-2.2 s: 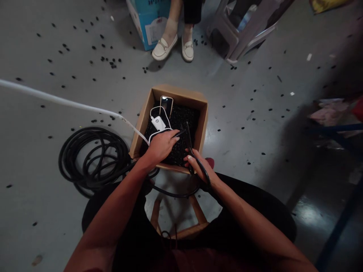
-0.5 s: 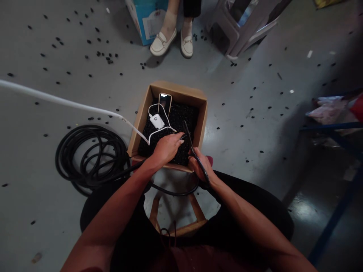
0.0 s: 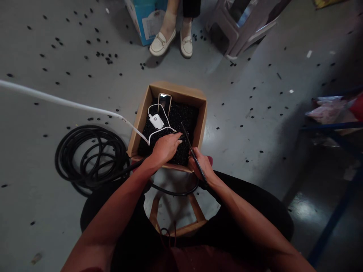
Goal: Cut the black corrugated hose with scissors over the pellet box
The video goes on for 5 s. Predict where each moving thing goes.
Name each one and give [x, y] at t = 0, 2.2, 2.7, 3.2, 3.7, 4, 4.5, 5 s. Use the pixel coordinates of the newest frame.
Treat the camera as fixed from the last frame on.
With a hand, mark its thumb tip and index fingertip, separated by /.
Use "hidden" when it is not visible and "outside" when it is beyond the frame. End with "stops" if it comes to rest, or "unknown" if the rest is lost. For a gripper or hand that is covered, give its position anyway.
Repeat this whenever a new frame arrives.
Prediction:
large black-handled scissors: [192, 151] [229, 140] [220, 135] [216, 134] [214, 138] [209, 139] [212, 137] [208, 141]
black corrugated hose: [170, 193] [173, 189] [180, 173] [180, 171] [164, 179] [162, 184] [165, 180] [150, 189]
white power bank: [157, 122] [157, 122] [156, 119] [160, 119] [150, 123] [146, 143] stops
white charging cable: [138, 131] [138, 131] [138, 131] [138, 131] [121, 141] [121, 149] [130, 139] [122, 136]
left hand: [180, 141]/[182, 135] [156, 139]/[155, 138] [158, 121]/[156, 120] [161, 118]/[159, 118] [147, 127]/[149, 122] [147, 140]/[147, 137] [148, 138]/[148, 136] unknown
right hand: [191, 158]/[189, 155] [213, 146]/[218, 139] [211, 140]/[212, 139] [209, 141]/[209, 140] [206, 144]/[206, 142] [201, 145]/[200, 143] [204, 143]/[203, 141] [201, 146]/[200, 144]

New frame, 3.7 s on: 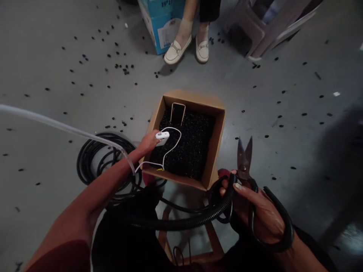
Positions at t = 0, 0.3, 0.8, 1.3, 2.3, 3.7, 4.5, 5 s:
large black-handled scissors: [244, 174] [236, 173] [240, 172] [236, 178] [221, 184] [257, 198] [227, 187] [217, 186]
black corrugated hose: [179, 224] [175, 230] [179, 224] [162, 237] [155, 271] [179, 262] [174, 248] [181, 237]
white power bank: [162, 138] [158, 157] [161, 155] stops
white charging cable: [132, 165] [132, 169] [142, 154] [135, 151] [117, 144] [133, 186] stops
left hand: [160, 141]/[161, 135] [159, 154]/[159, 150] [160, 151]/[160, 148] unknown
right hand: [233, 183]/[231, 175] [226, 182]/[223, 173] [231, 179]/[228, 173] [226, 186]/[223, 177] [213, 193]/[212, 182] [230, 213]/[236, 189] [214, 196]/[216, 180] [208, 206]/[209, 187]

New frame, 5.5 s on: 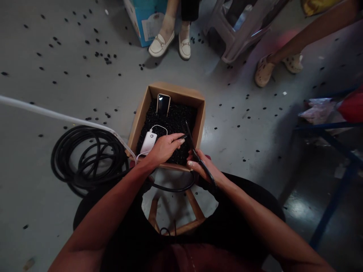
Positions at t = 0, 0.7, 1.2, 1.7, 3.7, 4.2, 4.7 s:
large black-handled scissors: [193, 150] [194, 153] [195, 158] hidden hidden [195, 153] [194, 154]
left hand: [183, 141]/[185, 135] [184, 143]/[186, 141] [184, 145]/[185, 145] [180, 145]/[183, 140] [181, 149]/[182, 152] [179, 146]/[182, 140] [179, 142]/[180, 139]
right hand: [187, 162]/[188, 153] [193, 164]/[193, 162] [194, 166]/[193, 164] unknown

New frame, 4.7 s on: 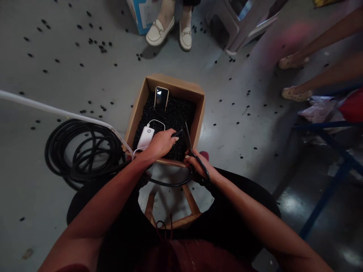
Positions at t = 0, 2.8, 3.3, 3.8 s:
left hand: [176, 138]/[177, 134] [173, 137]/[177, 134] [178, 133]/[178, 129] [179, 137]/[181, 141]

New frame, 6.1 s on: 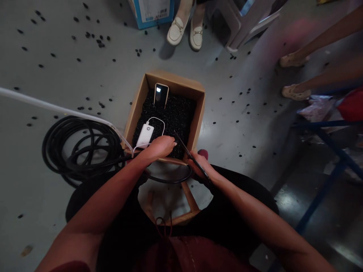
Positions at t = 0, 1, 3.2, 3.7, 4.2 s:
large black-handled scissors: [189, 154] [191, 145] [190, 151] [191, 148] [191, 147]
left hand: [176, 145]/[173, 149] [177, 132]/[179, 126] [179, 142]/[177, 148] [176, 142]/[179, 134] [175, 135]/[176, 129]
right hand: [188, 160]/[189, 160] [187, 151]/[185, 147] [188, 161]/[187, 158] [188, 156]/[187, 155] [187, 155]/[186, 152]

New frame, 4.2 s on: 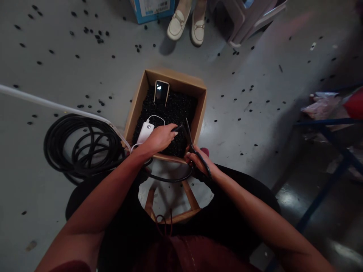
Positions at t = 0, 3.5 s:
left hand: [175, 133]/[176, 127] [179, 140]/[180, 139]

